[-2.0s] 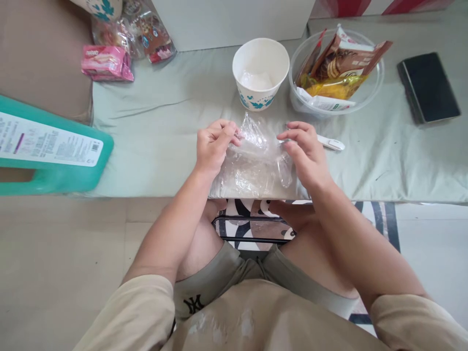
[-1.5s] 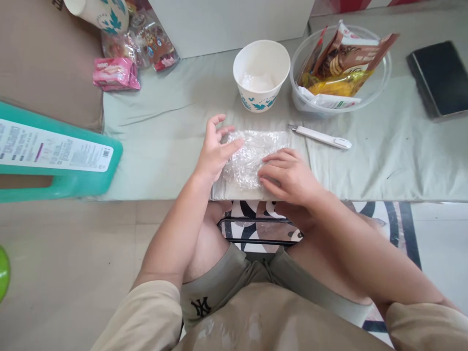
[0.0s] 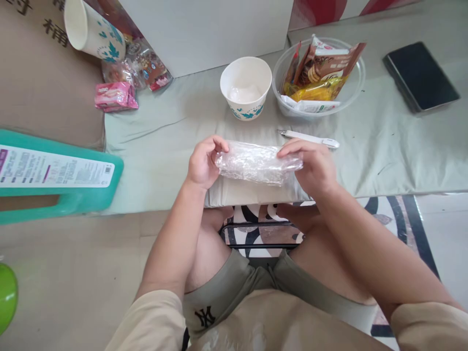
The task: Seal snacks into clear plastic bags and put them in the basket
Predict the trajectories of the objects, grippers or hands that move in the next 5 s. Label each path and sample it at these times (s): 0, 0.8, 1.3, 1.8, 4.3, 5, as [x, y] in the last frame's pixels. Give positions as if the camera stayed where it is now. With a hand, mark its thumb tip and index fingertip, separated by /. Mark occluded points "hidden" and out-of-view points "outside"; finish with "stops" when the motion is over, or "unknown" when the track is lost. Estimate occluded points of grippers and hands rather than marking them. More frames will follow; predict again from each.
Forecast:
clear plastic wrap: [256, 163] [259, 175] [255, 163] [225, 124] hidden hidden
clear plastic wrap: [153, 67] [153, 67] [153, 67] [153, 67] [143, 104] [249, 132]
left hand: [223, 142]/[223, 151] [243, 166]/[244, 161] [259, 158]/[251, 155] [229, 130]/[221, 135] [169, 137]/[167, 149] [254, 138]/[239, 113]
right hand: [291, 146]/[276, 159] [258, 176]/[263, 182] [262, 165]/[268, 141] [274, 147]/[273, 140] [177, 120]/[163, 115] [267, 154]/[271, 133]

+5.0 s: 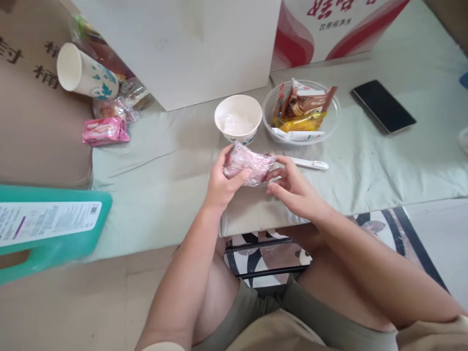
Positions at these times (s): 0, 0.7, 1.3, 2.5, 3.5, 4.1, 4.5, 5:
clear plastic wrap: [249, 165] [252, 165] [251, 169] [249, 169] [251, 189] [257, 180] [259, 180] [278, 194]
red snack packet: hidden hidden hidden hidden hidden [258, 172] [260, 174] [271, 188]
red snack packet: hidden hidden hidden hidden hidden [250, 185] [247, 184] [254, 198]
white utility knife: [304, 163] [294, 159] [278, 173] [296, 162] [306, 164] stops
left hand: [255, 169]/[236, 145] [252, 179]/[241, 155] [251, 183]/[239, 147] [244, 182]/[238, 154] [236, 177]/[227, 173] [204, 178]/[201, 179] [225, 183]/[227, 182] [241, 210]/[241, 213]
right hand: [268, 182]/[268, 161] [298, 168]/[294, 163] [282, 179]/[282, 173] [306, 168]/[302, 165] [266, 185]/[255, 172] [311, 166]/[304, 168] [287, 178]/[283, 169] [304, 182]/[300, 182]

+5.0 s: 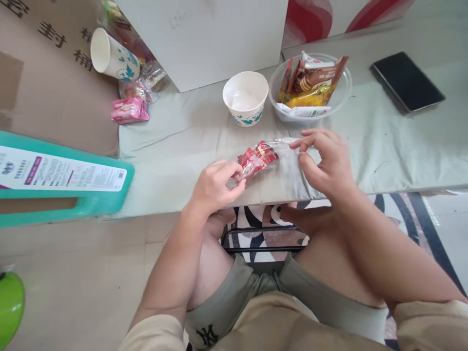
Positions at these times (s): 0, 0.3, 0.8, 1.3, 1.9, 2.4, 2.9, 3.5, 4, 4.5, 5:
clear plastic wrap: [269, 158] [265, 164] [269, 168] [259, 172] [247, 172] [252, 172] [256, 165] stops
red snack packet: [263, 153] [262, 153] [267, 158] [264, 159] [261, 163] [261, 163] [260, 160] [271, 157] [278, 158] [297, 147] [298, 84]
red snack packet: [249, 166] [249, 168] [252, 171] [249, 175] [247, 180] [247, 180] [246, 179] [248, 166] [252, 166] [244, 159] [246, 157]
left hand: [239, 179]/[239, 181] [241, 183]/[242, 177] [246, 189]/[245, 193] [234, 177]/[233, 181] [211, 154]/[215, 155] [201, 157]/[193, 155] [238, 173]/[239, 161] [250, 176]/[248, 152] [253, 173]/[255, 156] [246, 166]/[247, 151] [246, 165]/[248, 154]
right hand: [301, 155]/[296, 155] [280, 165]/[268, 157] [287, 164]/[281, 169] [263, 189]/[265, 185] [269, 187]/[274, 193] [292, 158]/[300, 136] [273, 166]/[269, 156] [265, 162]/[263, 145] [272, 161]/[274, 157] [305, 144]/[306, 139] [304, 91]/[299, 66]

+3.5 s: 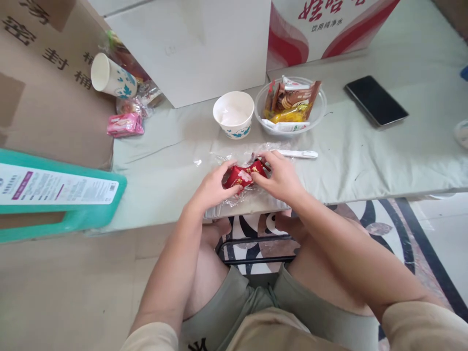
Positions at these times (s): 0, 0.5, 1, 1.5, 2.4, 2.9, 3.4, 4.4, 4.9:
clear plastic wrap: [245, 180] [245, 180] [245, 180] [245, 180] [245, 180] [245, 180] [245, 180] [245, 180] [233, 176]
red snack packet: [257, 169] [264, 170] [279, 160] [279, 104] [264, 108] [277, 109] stops
red snack packet: [237, 177] [241, 177] [233, 171] [234, 169] [234, 169] [234, 173] [259, 160] [317, 99] [317, 99]
left hand: [240, 186]/[238, 163] [243, 184]/[245, 167] [236, 177]/[237, 163] [236, 176]/[239, 166] [237, 178]/[238, 171] [243, 182]/[246, 171] [242, 181]/[246, 171] [236, 183]/[240, 182] [219, 196]/[229, 189]
right hand: [253, 173]/[252, 157] [260, 172]/[262, 169] [288, 157]/[289, 152] [286, 109]/[280, 89] [268, 120]/[264, 113] [247, 175]/[244, 164] [271, 165]/[277, 164] unknown

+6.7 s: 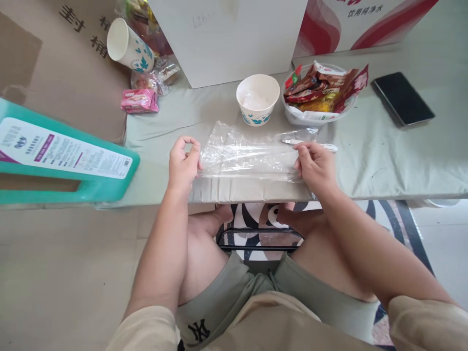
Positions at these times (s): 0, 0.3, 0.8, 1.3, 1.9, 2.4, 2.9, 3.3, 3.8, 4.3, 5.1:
clear plastic wrap: [250, 156] [256, 156] [255, 157] [257, 160] [249, 177] [249, 160] [256, 159] [265, 165] [254, 155] [254, 154] [258, 147]
left hand: [202, 143]/[197, 146] [211, 146]/[205, 140] [217, 143]/[214, 138] [224, 152]/[215, 131] [228, 165]/[222, 130] [216, 132]/[214, 130] [254, 150]/[253, 152] [246, 152]/[246, 155] [240, 150]/[236, 136] [252, 151]/[252, 146] [245, 150]/[241, 139]
right hand: [296, 143]/[294, 152] [300, 145]/[297, 157] [299, 153]/[297, 153] [297, 161]/[296, 139] [280, 166]/[285, 148] [263, 153]/[268, 161] [273, 157]/[270, 153] [284, 149]/[280, 153] [274, 144]/[285, 127] [260, 158]/[267, 159] [267, 155]/[276, 144]

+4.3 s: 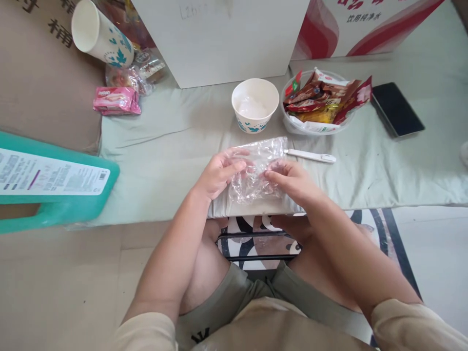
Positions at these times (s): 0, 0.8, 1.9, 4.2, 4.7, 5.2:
clear plastic wrap: [256, 171] [260, 162] [276, 156] hidden hidden hidden
red snack packet: [355, 98] [355, 98] [355, 98] outside outside outside
clear plastic bowl of snacks: [318, 102] [318, 102] [318, 102] outside outside outside
left hand: [253, 166]/[251, 158] [244, 163]/[239, 150] [282, 154]/[273, 152] [341, 103]/[341, 94] [327, 115]/[324, 108] [343, 106]/[345, 101]
right hand: [261, 173]/[268, 171] [268, 169]/[277, 156] [276, 155]/[279, 160] outside/[467, 55] unknown

